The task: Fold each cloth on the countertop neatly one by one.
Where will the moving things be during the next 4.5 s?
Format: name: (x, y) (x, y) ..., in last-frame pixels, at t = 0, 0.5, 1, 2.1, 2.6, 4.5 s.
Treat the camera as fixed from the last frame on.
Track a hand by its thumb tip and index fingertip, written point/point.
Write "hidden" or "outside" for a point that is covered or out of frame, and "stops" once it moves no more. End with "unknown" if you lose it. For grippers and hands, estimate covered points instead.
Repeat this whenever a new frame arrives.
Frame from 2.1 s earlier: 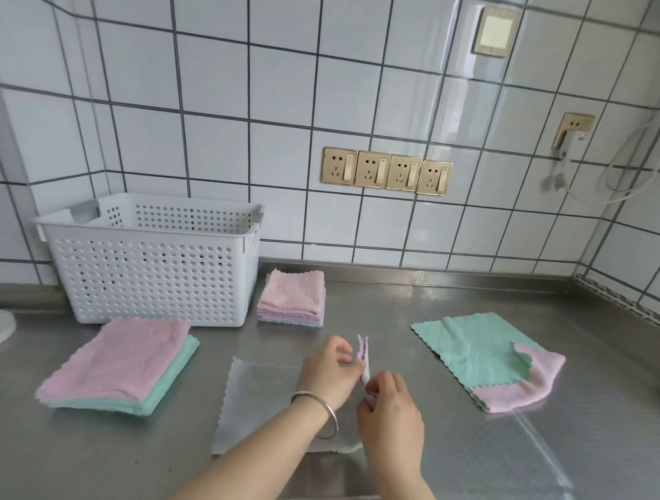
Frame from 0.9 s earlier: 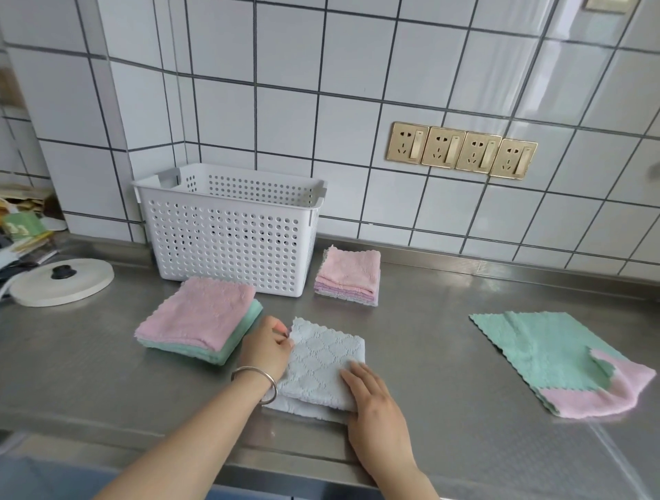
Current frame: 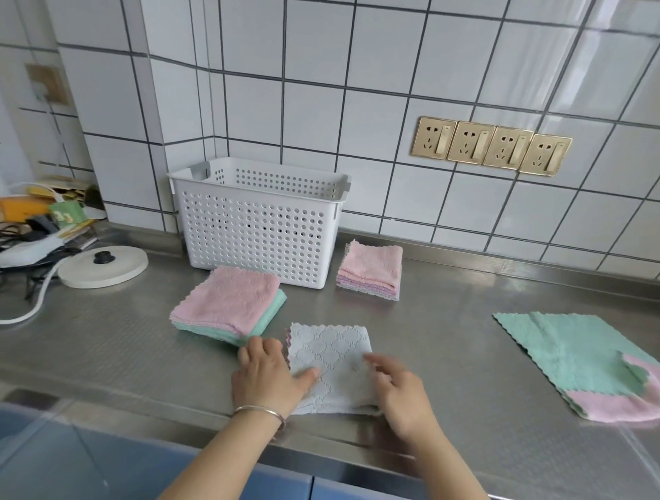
grey-blue cloth: (330, 369) (315, 336) (231, 285) hidden hidden (228, 293)
two-sided green and pink cloth: (588, 364) (588, 364) (588, 364) (588, 364) (586, 354) (400, 395)
left hand: (317, 367)/(279, 350) (288, 326)/(270, 326) (201, 277)/(213, 264) (431, 331)/(434, 315) (591, 401)/(582, 383) (300, 421)/(321, 436)
right hand: (376, 371)/(363, 351) (336, 342)/(351, 326) (251, 288)/(254, 297) (592, 395)/(573, 381) (642, 461)/(622, 423) unknown

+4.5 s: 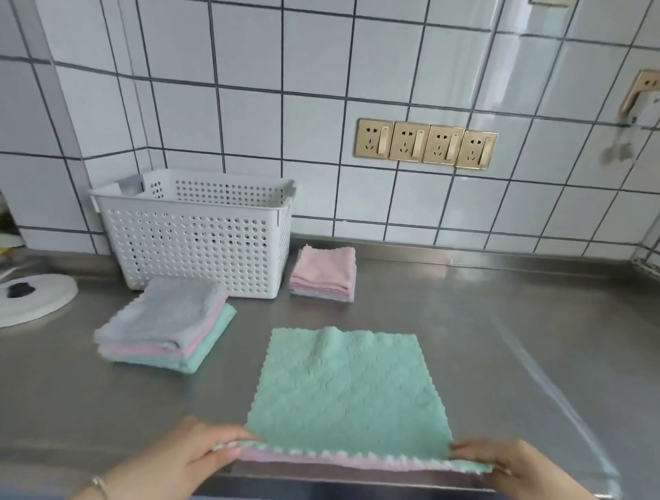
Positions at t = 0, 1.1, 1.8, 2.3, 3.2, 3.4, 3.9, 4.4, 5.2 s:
two-sided green and pink cloth: (349, 400) (339, 374) (340, 368) (333, 367) (307, 357) (308, 356) (310, 355) (314, 371) (331, 326)
left hand: (245, 444)/(264, 457) (275, 322)/(269, 330) (370, 377)/(361, 341) (375, 306)/(374, 330) (262, 342)/(264, 351) (266, 339)/(262, 327) (298, 360)/(282, 329) (282, 351)/(272, 354) (316, 246)/(311, 233)

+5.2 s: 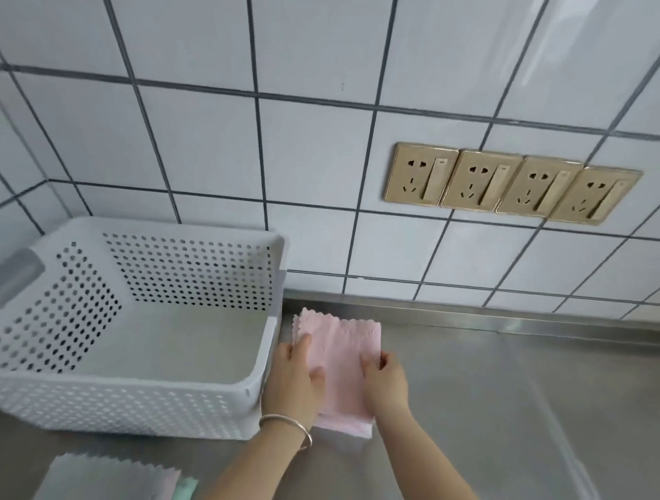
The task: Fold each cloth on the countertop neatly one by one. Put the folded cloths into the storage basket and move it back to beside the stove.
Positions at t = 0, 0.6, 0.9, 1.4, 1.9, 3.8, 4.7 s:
two-sided green and pink cloth: (338, 371) (334, 374) (334, 375) (337, 379) (399, 322) (144, 329) (126, 323)
stack of folded pink and purple cloths: hidden hidden hidden hidden (398, 334) (140, 339) hidden
left hand: (318, 362)/(310, 329) (315, 376)/(305, 343) (318, 362)/(277, 336) (340, 368)/(313, 385) (361, 280)/(338, 284) (110, 285)/(115, 286) (87, 226)/(105, 208)
right hand: (368, 353)/(370, 354) (366, 366)/(372, 364) (368, 368)/(381, 372) (365, 353)/(362, 379) (439, 281)/(425, 302) (166, 309)/(180, 321) (91, 238)/(103, 225)

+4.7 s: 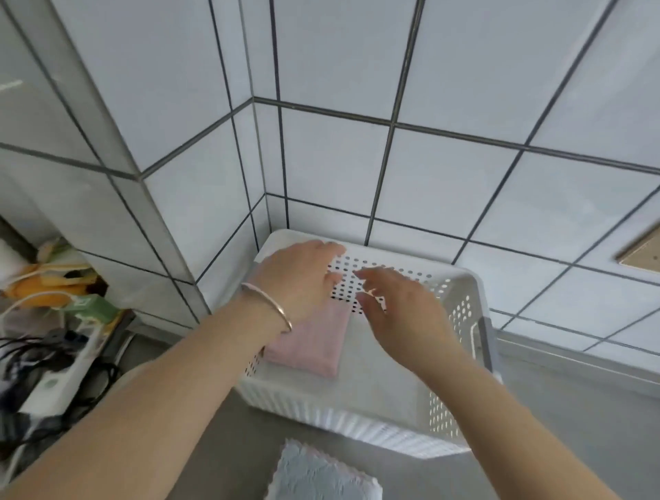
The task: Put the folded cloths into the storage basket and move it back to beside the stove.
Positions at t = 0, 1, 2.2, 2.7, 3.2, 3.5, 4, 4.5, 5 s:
grey-blue cloth: (322, 478) outside (382, 320) (382, 336) (383, 350) (375, 348) stops
white perforated plastic basket: (366, 350) (366, 350) (366, 350) (366, 350) (366, 350) (366, 350) (366, 350) (366, 350) (350, 333)
left hand: (339, 268)/(342, 245) outside/(272, 492) (369, 308)/(356, 315) unknown
right hand: (357, 287)/(353, 268) outside (401, 312)/(401, 318) unknown

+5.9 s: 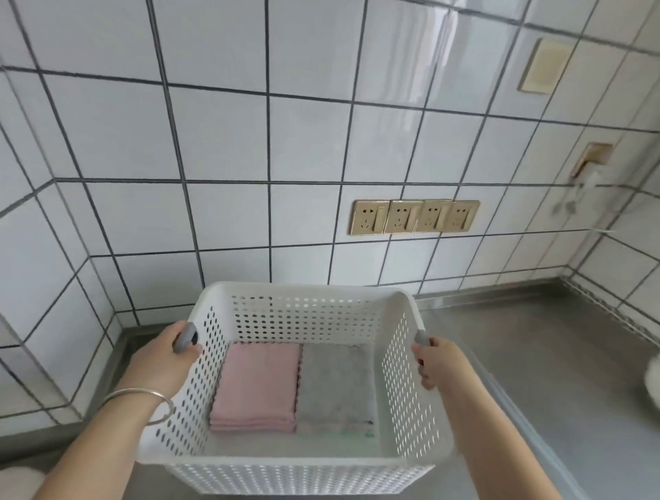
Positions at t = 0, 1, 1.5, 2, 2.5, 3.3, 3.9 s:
grey-blue cloth: (335, 383) outside hidden hidden hidden hidden hidden
two-sided green and pink cloth: (258, 385) outside hidden hidden hidden hidden hidden
left hand: (197, 341)/(199, 330) outside unknown

